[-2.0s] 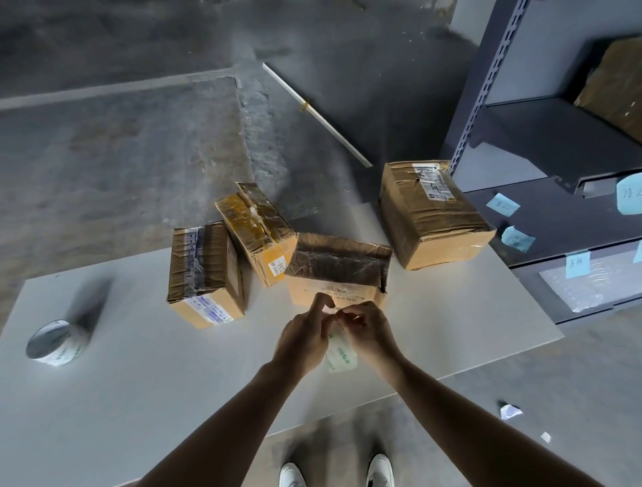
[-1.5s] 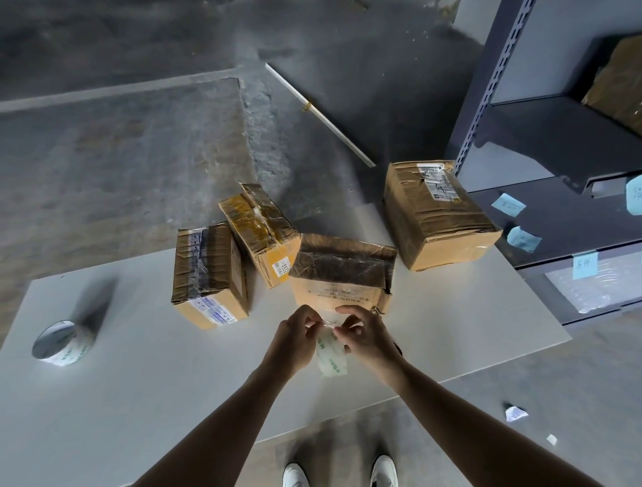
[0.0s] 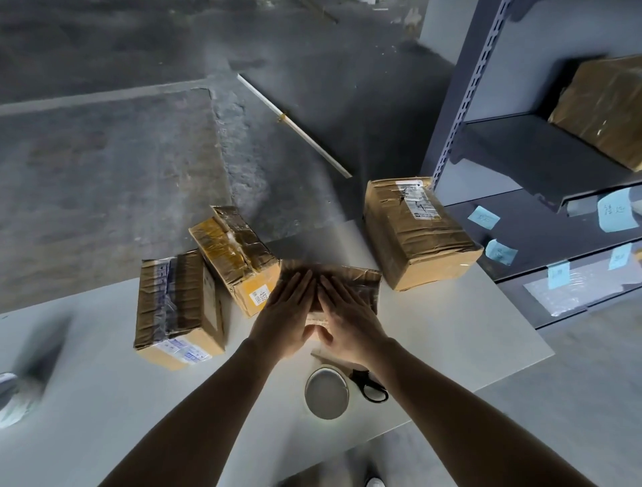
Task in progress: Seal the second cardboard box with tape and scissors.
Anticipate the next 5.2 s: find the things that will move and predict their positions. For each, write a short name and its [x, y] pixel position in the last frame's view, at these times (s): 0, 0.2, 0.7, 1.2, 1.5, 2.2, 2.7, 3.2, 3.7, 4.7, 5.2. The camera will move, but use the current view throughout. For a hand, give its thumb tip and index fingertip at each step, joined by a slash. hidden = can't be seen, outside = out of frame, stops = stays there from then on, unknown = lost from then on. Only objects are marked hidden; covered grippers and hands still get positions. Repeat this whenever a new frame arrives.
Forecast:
brown cardboard box with printed text and shipping label: [329, 291] [329, 294] [333, 301] [330, 301] [332, 289] [329, 297] [328, 299] [330, 297] [322, 297] [352, 308] [357, 310]
left hand: [317, 329]/[312, 278] [316, 319]/[311, 281] [316, 319]/[314, 278] [302, 315]/[286, 270] [303, 290]/[282, 259] [336, 310]/[352, 284] [324, 290]/[314, 265] [323, 295]/[310, 264] [328, 296]/[324, 254] [338, 329]/[335, 284] [336, 333]/[328, 286]
right hand: [316, 328]/[321, 284] [328, 326]/[332, 281] [352, 327]/[376, 280] [353, 321]/[367, 275] [350, 309]/[369, 272] [352, 315]/[350, 295] [327, 290]/[339, 260] [342, 309]/[351, 263] [354, 307]/[362, 293] [343, 298]/[400, 270] [376, 286]/[401, 276]

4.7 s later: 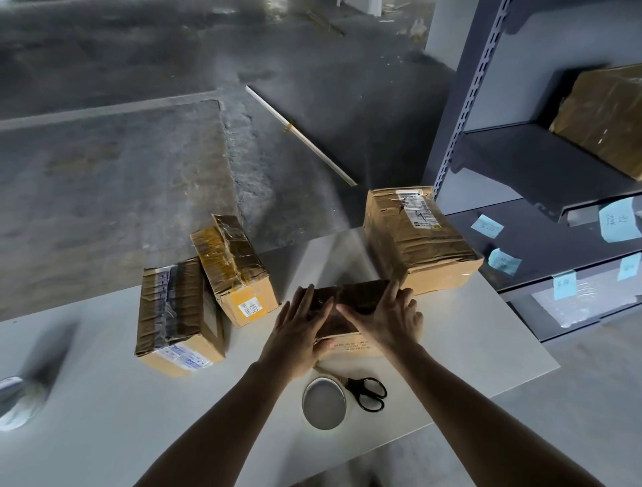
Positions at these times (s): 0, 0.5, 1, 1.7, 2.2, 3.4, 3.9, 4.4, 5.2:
brown cardboard box with printed text and shipping label: [349, 317] [354, 319] [348, 320] [347, 317] [351, 321] [350, 288] [342, 286] [337, 280] [350, 232]
left hand: [335, 338]/[332, 293] [332, 342]/[325, 295] [322, 342]/[292, 291] [338, 301]/[299, 301] [308, 295]/[301, 299] [311, 265]/[305, 270] [301, 263]/[300, 264] [301, 291]/[297, 277] [335, 232]/[305, 221]
right hand: [340, 307]/[398, 279] [374, 295]/[399, 285] [374, 296]/[405, 278] [358, 302]/[394, 278] [394, 294]/[392, 298] [399, 272]/[381, 277] [363, 304]/[382, 262] [377, 290]/[385, 274] [397, 229]/[401, 206]

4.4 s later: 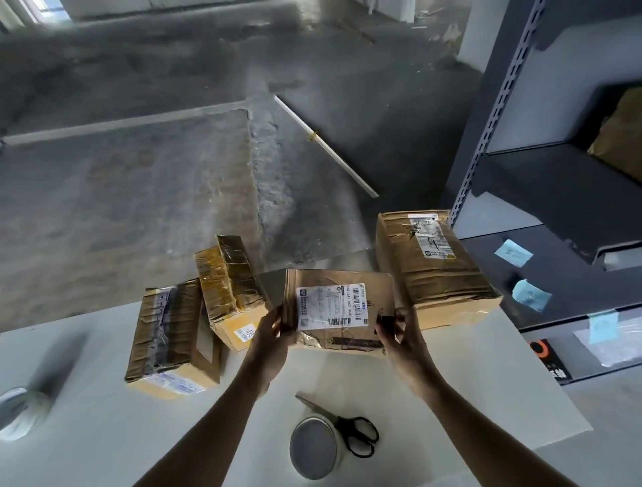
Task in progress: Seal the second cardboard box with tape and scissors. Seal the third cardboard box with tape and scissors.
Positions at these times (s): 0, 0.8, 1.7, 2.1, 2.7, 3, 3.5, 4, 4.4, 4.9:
brown cardboard box with printed text and shipping label: [338, 310] [350, 264] [431, 240] [440, 239] stops
small cardboard box with yellow tape: [233, 292] [233, 292] [233, 292] [233, 292] [233, 292] [233, 292] [233, 292] [236, 291] [241, 288] [258, 324]
left hand: [296, 323]/[294, 307] [329, 267]/[303, 251] [412, 247]/[399, 242] [422, 248]/[424, 240] [428, 250]/[410, 233] [392, 248]/[384, 232] [258, 304]/[262, 296] [209, 319]/[210, 301] [229, 317]/[215, 292] [243, 351]/[226, 320]
right hand: [377, 328]/[388, 311] [399, 267]/[405, 241] [448, 233]/[460, 199] [463, 228]/[465, 209] [468, 223]/[462, 215] [446, 202]/[440, 202] [310, 263]/[308, 254] [221, 305]/[246, 278] [228, 303]/[253, 281] [230, 351]/[269, 322]

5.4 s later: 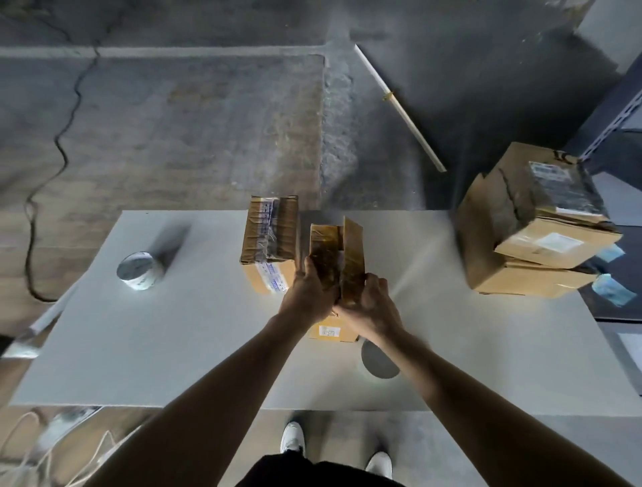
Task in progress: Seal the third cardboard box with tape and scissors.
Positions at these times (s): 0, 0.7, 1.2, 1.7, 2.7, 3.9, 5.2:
small cardboard box with yellow tape: [336, 280] [330, 277] [330, 275] [332, 275] [331, 280] [319, 276] [334, 289]
left hand: [344, 282]/[318, 252] [346, 284]/[320, 259] [328, 281]/[313, 263] [332, 285]/[313, 260] [348, 291]/[320, 254] [308, 272]/[309, 261] [332, 315]/[347, 261]
right hand: [325, 299]/[355, 281] [335, 268]/[355, 261] [362, 261]/[355, 273] [361, 269]/[356, 270] [356, 305]/[352, 260] [313, 318]/[340, 265] [356, 310]/[365, 261]

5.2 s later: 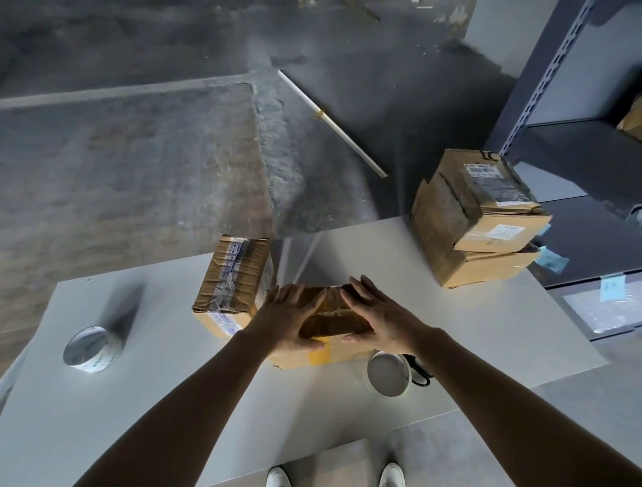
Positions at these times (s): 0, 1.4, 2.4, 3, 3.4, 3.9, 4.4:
roll of clear packing tape: [388, 373] [392, 368] [380, 329] [390, 339] [383, 337] [392, 322] [397, 318]
left hand: [322, 347]/[324, 288] [366, 363]/[372, 335] [359, 291]/[359, 296] [350, 261]/[345, 262] [343, 263]/[345, 253] [324, 286]/[315, 265] [348, 332]/[329, 278]
right hand: [345, 336]/[342, 285] [375, 389]/[380, 387] [370, 325]/[371, 310] [370, 291]/[389, 283] [372, 292]/[375, 291] [386, 286]/[386, 286] [392, 279]/[393, 279]

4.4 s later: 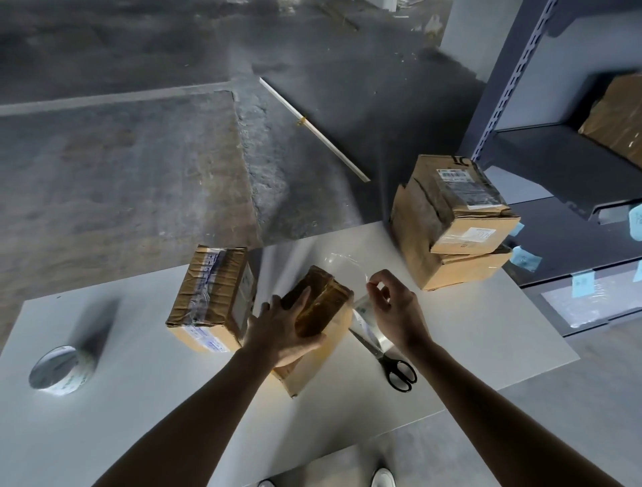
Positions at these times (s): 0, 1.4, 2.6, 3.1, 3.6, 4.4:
small cardboard box with yellow tape: [306, 327] [291, 346] [289, 352] [294, 345] [296, 342] [299, 341]
roll of clear packing tape: [371, 325] [331, 299] [313, 304] [308, 304] [340, 302] [341, 301]
left hand: [327, 340]/[307, 286] [286, 321]/[271, 314] [287, 318]/[283, 300] [287, 315]/[286, 293] [283, 318]/[277, 299] [341, 335]/[282, 295]
right hand: [368, 286]/[370, 285] [292, 280]/[296, 282] [277, 293]/[291, 283] [294, 282]/[306, 298] [310, 283]/[336, 289] [312, 279]/[338, 286]

